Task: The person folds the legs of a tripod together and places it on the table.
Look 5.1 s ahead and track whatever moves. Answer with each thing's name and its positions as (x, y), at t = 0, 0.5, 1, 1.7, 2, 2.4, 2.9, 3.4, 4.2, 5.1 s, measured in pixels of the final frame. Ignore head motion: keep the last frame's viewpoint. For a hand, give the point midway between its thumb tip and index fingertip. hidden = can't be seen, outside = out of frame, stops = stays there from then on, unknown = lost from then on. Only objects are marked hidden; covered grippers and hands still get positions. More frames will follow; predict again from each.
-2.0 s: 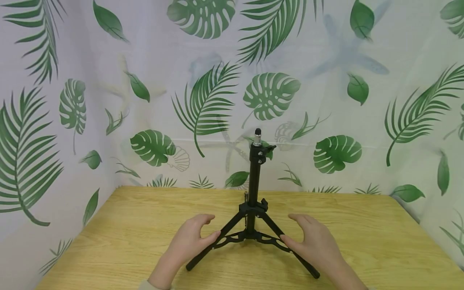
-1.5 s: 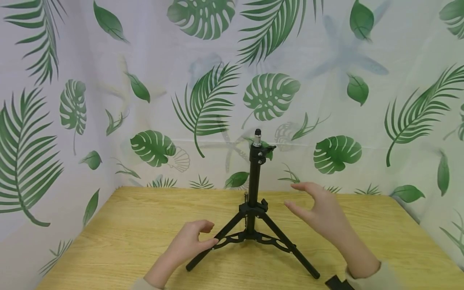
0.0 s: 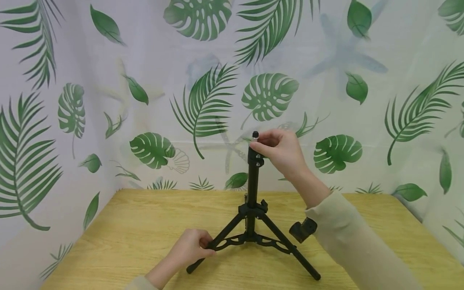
left hand: (224, 242) (223, 240) (227, 238) (235, 229) (239, 225) (243, 222) (250, 219) stops
right hand: (258, 143) (256, 149) (257, 154) (258, 156) (257, 156) (258, 156) (258, 156) (260, 155) (276, 177) (271, 211)

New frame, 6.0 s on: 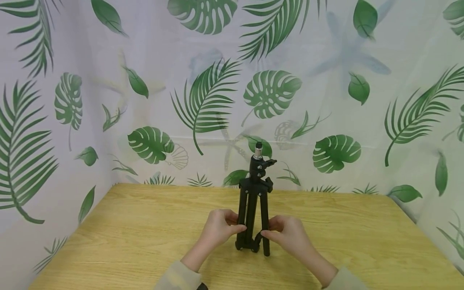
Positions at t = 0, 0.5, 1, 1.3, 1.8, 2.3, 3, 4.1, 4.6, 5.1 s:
left hand: (250, 218) (251, 218) (251, 218) (250, 216) (250, 212) (249, 211) (242, 210) (248, 220) stops
right hand: (267, 222) (264, 221) (261, 218) (263, 215) (273, 204) (269, 207) (270, 211) (267, 221) (263, 219) (259, 218)

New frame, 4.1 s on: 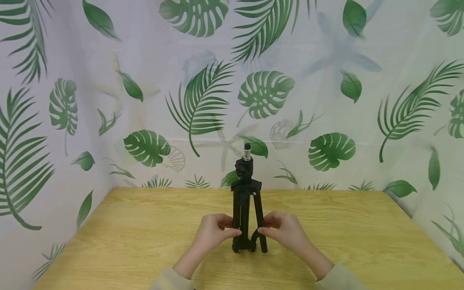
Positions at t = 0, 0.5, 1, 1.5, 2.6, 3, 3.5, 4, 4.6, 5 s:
black tripod: (246, 202) (245, 202) (245, 201) (245, 202) (245, 200) (245, 200) (245, 201) (245, 200) (232, 200) (233, 207)
left hand: (246, 220) (245, 219) (246, 219) (245, 220) (245, 219) (239, 204) (239, 161) (253, 149) (220, 153) (198, 181)
right hand: (264, 220) (261, 218) (257, 217) (258, 224) (255, 235) (255, 236) (256, 236) (256, 236) (264, 227) (282, 218)

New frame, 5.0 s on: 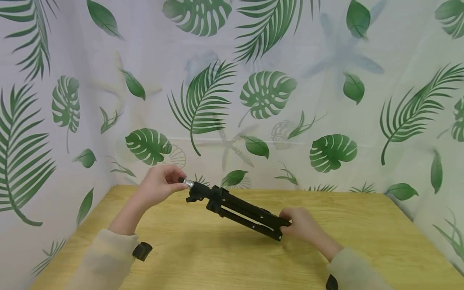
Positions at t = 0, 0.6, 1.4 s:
black tripod: (233, 207) (241, 223) (241, 233)
left hand: (198, 180) (198, 214) (198, 225)
right hand: (282, 218) (291, 215) (289, 221)

